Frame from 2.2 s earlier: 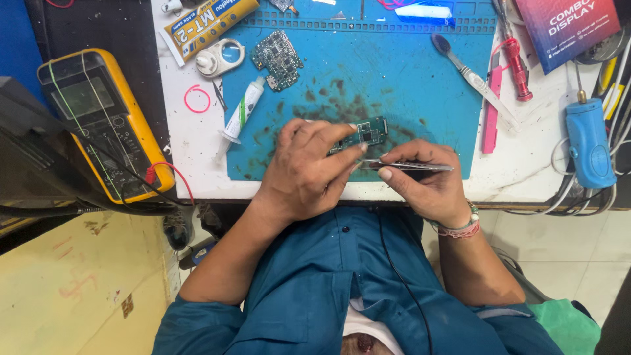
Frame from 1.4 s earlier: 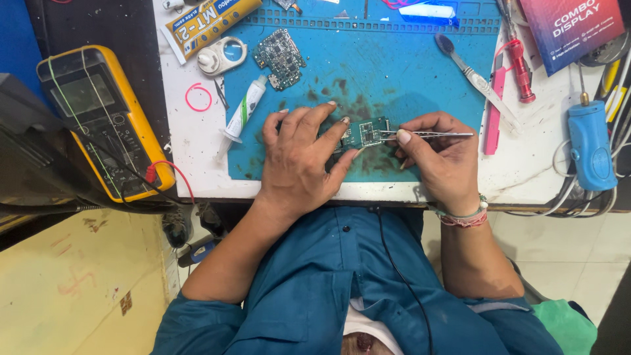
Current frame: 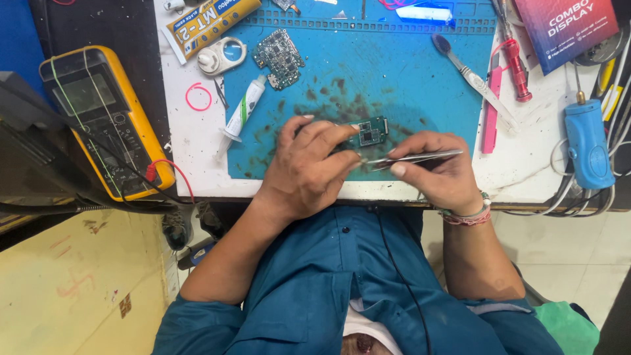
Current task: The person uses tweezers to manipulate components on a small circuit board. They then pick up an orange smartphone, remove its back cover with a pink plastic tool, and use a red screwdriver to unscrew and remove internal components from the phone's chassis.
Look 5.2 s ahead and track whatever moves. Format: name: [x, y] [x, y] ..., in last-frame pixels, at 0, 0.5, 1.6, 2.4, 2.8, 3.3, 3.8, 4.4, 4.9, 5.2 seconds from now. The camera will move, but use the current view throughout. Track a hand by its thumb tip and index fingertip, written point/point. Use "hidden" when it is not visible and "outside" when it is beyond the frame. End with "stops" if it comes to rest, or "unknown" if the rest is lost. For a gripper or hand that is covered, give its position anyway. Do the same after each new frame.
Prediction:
metal tweezers: [416, 158] [421, 160] [405, 159] [404, 158] [405, 159] [405, 156] [403, 160] [412, 147] [429, 126] [426, 118]
green circuit board: [359, 134] [358, 134] [355, 133] [356, 133] [356, 132] [357, 132] [355, 122] [358, 115] [362, 96] [366, 95]
left hand: [352, 166]/[355, 156] [352, 162]/[346, 154] [352, 152]/[346, 122] [352, 151]/[345, 122] [353, 151]/[346, 122] [353, 152]/[346, 121] [358, 159]/[355, 145] [357, 153]/[343, 117] [359, 126]/[339, 82] [358, 121]/[352, 83]
right hand: [396, 167]/[395, 156] [401, 161]/[403, 150] [384, 148]/[390, 142] [381, 148]/[388, 141] [383, 148]/[388, 143] [384, 146]/[389, 139] [381, 160]/[389, 147] [400, 142]/[399, 131] [415, 120]/[417, 110] [407, 111]/[410, 106]

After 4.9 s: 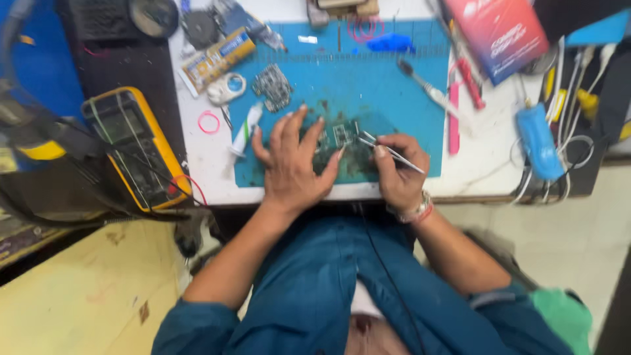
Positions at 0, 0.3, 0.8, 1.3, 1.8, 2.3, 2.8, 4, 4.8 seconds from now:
metal tweezers: [392, 154] [388, 149] [382, 156] [378, 157] [378, 154] [375, 156] [378, 159] [381, 157] [376, 160]
green circuit board: [337, 135] [340, 135] [343, 148] [342, 149] [341, 149] [342, 150] [344, 152] [331, 146] [330, 142]
left hand: [337, 158]/[319, 126] [335, 154]/[328, 127] [333, 164]/[331, 138] [333, 165]/[331, 140] [333, 165]/[332, 141] [333, 165]/[331, 140] [338, 168]/[333, 148] [343, 172]/[326, 140] [344, 168]/[329, 136]
right hand: [381, 150]/[382, 143] [373, 144]/[375, 140] [366, 152]/[368, 145] [362, 154]/[365, 144] [363, 153]/[366, 142] [360, 154]/[363, 143] [363, 158]/[365, 147] [368, 153]/[369, 147] [362, 157]/[363, 151]

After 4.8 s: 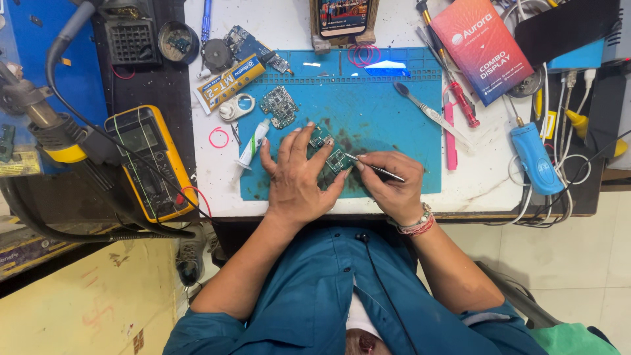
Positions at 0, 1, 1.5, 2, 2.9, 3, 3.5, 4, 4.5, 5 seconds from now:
metal tweezers: [375, 168] [375, 177] [377, 166] [377, 168] [376, 169] [376, 168] [378, 171] [366, 184] stops
left hand: [344, 176]/[330, 145] [336, 173]/[333, 167] [346, 177]/[320, 142] [347, 179]/[328, 144] stops
right hand: [361, 165]/[362, 158] [359, 176]/[361, 169] [364, 163]/[368, 156] [363, 162]/[366, 158] [362, 165]/[365, 160] [362, 165]/[364, 161] [363, 166]/[366, 161] [355, 179]/[355, 171] [352, 182]/[349, 173] [356, 179]/[354, 172]

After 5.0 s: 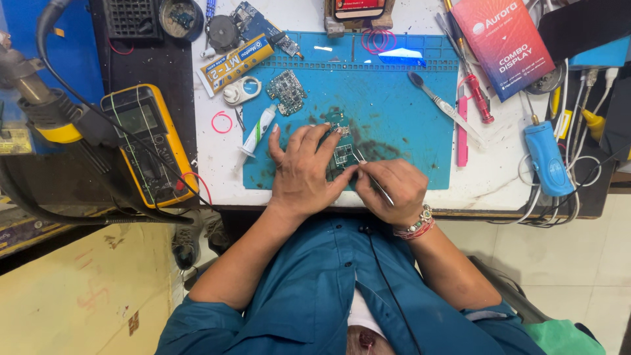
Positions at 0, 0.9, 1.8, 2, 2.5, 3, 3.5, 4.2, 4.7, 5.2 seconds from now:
metal tweezers: [373, 177] [369, 180] [393, 165] [394, 162] [386, 165] stops
left hand: [352, 169]/[337, 132] [351, 169]/[338, 131] [347, 167]/[329, 152] [353, 168]/[332, 128] [349, 170]/[338, 133] stops
right hand: [364, 170]/[363, 163] [358, 174]/[360, 167] [386, 158]/[386, 151] [385, 157]/[388, 150] [376, 162]/[378, 152] [375, 164]/[378, 158] stops

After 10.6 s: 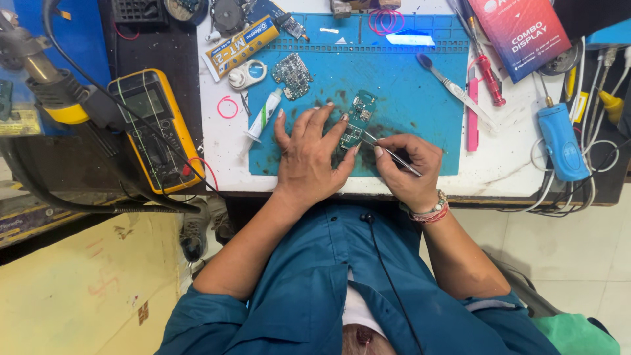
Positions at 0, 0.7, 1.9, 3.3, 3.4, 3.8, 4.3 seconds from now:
metal tweezers: [391, 154] [391, 154] [398, 136] [445, 89] [448, 87] [448, 87] hidden
green circuit board: [358, 120] [357, 121] [341, 99] [297, 76] stops
yellow display box: hidden hidden hidden [33, 183] [71, 185] [345, 134] [430, 48]
silver-grey circuit board: [293, 76] [293, 76] [289, 71] [267, 70] stops
left hand: [354, 152]/[343, 119] [354, 152]/[344, 121] [327, 122]/[315, 92] [22, 174]/[9, 121] [105, 167]/[84, 118] [358, 168]/[362, 143] [340, 154]/[353, 144]
right hand: [380, 147]/[383, 143] [380, 147]/[383, 143] [391, 135]/[396, 120] [410, 98]/[449, 69] [402, 112]/[436, 80] [361, 151]/[349, 138] [440, 69]/[428, 49]

